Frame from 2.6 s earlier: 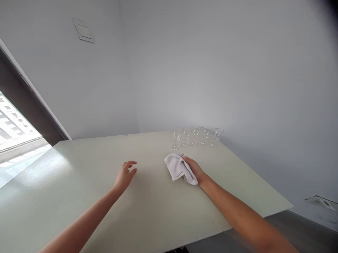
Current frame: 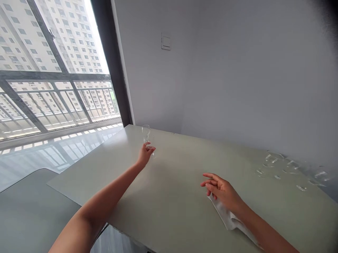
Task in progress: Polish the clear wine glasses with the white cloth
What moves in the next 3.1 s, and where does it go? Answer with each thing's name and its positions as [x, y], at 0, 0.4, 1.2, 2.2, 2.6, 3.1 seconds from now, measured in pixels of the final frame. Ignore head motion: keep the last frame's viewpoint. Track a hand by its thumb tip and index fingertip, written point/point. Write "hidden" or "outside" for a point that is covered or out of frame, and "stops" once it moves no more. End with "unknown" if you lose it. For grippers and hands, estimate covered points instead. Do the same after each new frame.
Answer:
clear wine glass: [149, 143] [143, 140] stops
clear wine glass: [268, 162] [268, 162] [256, 156] [137, 149] [134, 146] [133, 147]
left hand: [156, 148]/[152, 144] [147, 142]/[142, 138] [157, 158]/[154, 152] [141, 152]/[142, 156] [140, 151]/[140, 153] [124, 158]/[123, 154]
right hand: [206, 183]/[202, 175] [249, 191]/[244, 187] [247, 161]/[246, 159] [248, 182]/[244, 176] [281, 186]/[283, 178] [267, 163]/[270, 164]

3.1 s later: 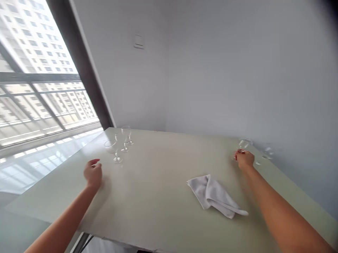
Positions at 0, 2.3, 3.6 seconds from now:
clear wine glass: [243, 148] [103, 161] [103, 161]
clear wine glass: [266, 154] [240, 148] [86, 183]
left hand: [102, 164]/[101, 160] [85, 177]/[75, 175] [94, 187]/[96, 185]
right hand: [233, 147]/[235, 148] [227, 151]/[230, 151] [201, 182]/[197, 179]

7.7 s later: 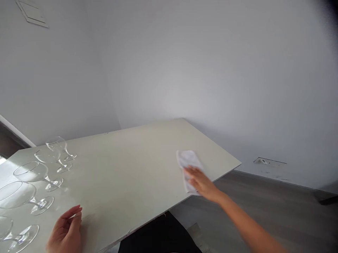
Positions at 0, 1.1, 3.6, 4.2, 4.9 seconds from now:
white cloth: [189, 166] [116, 148] [163, 159] [139, 164] [156, 150]
clear wine glass: [60, 148] [60, 148] [127, 148] [133, 153] [130, 151]
left hand: [78, 213]/[78, 209] [92, 203]/[96, 195] [133, 155]/[120, 145] [136, 160]/[128, 148] [133, 157]/[125, 148]
right hand: [189, 180]/[183, 169] [108, 160]/[112, 151] [164, 143]/[164, 148] [138, 158]/[137, 162] [159, 137]/[158, 142]

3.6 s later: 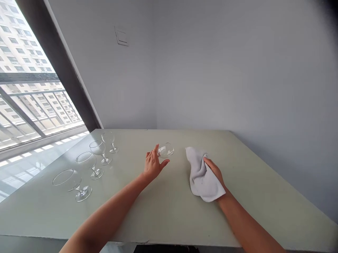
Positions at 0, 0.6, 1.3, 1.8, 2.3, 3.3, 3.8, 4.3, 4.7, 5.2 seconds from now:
white cloth: [202, 177] [173, 171] [195, 163] [176, 178] [177, 181] [181, 190] [183, 193] [181, 199] [181, 193] [186, 193]
clear wine glass: [164, 150] [168, 157] [166, 155] [170, 157] [172, 164] [175, 184] [179, 187] [181, 185] [182, 182] [180, 190]
left hand: [168, 159]/[158, 145] [170, 166]/[165, 150] [168, 161]/[162, 148] [169, 165]/[165, 150] [173, 170]/[172, 155] [173, 185]/[170, 186] [174, 187]/[175, 177] [173, 183]/[173, 174] [172, 180]/[175, 172] [175, 193]/[170, 192]
right hand: [206, 159]/[206, 164] [174, 165]/[171, 168] [203, 150]/[199, 154] [175, 169]/[171, 160] [174, 167]/[173, 169] [180, 198]/[180, 201] [180, 199]/[179, 202] [184, 191]/[179, 195] [184, 182]/[182, 189] [186, 208]/[180, 206]

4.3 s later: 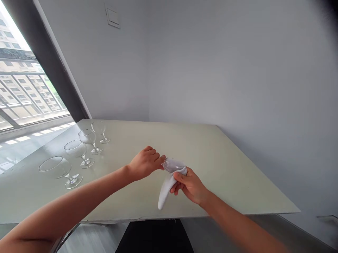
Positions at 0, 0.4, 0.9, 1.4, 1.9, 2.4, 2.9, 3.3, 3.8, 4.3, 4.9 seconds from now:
white cloth: [171, 179] [171, 174] [175, 174] [184, 154] [170, 155] [175, 139] [177, 148] [166, 156] [182, 145] [167, 155] [159, 171]
clear wine glass: [171, 165] [172, 163] [170, 169] [168, 164] [168, 159] [173, 141] [179, 141] [167, 142] [162, 136] [164, 137] [158, 130]
left hand: [164, 167]/[164, 160] [163, 164]/[166, 157] [165, 174]/[161, 175] [162, 163]/[164, 173] [167, 167]/[162, 172] [169, 147]/[167, 138] [172, 146]/[172, 142] [171, 143]/[172, 141] [166, 136]/[163, 132] [165, 135]/[166, 138] [164, 133]/[156, 124]
right hand: [174, 172]/[169, 176] [174, 165]/[172, 171] [175, 186]/[169, 185] [192, 162]/[178, 159] [171, 161]/[165, 158] [181, 137]/[175, 139] [176, 145]/[175, 145] [172, 148]/[169, 151] [187, 140]/[184, 144] [172, 153]/[169, 150] [163, 159]/[161, 158]

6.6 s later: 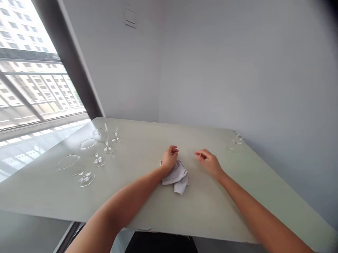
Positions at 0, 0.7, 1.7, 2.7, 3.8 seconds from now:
white cloth: [177, 178] [173, 173] [191, 170] [186, 176] [189, 173]
clear wine glass: [112, 131] [113, 133] [180, 152] [186, 160] [190, 158]
left hand: [176, 153]/[178, 148] [122, 131]/[118, 131] [171, 152]/[172, 151] [176, 161]/[181, 154] [177, 160]/[180, 155]
right hand: [197, 156]/[195, 153] [176, 186]/[171, 175] [197, 154]/[192, 157] [187, 165]/[184, 165] [191, 164]/[188, 163]

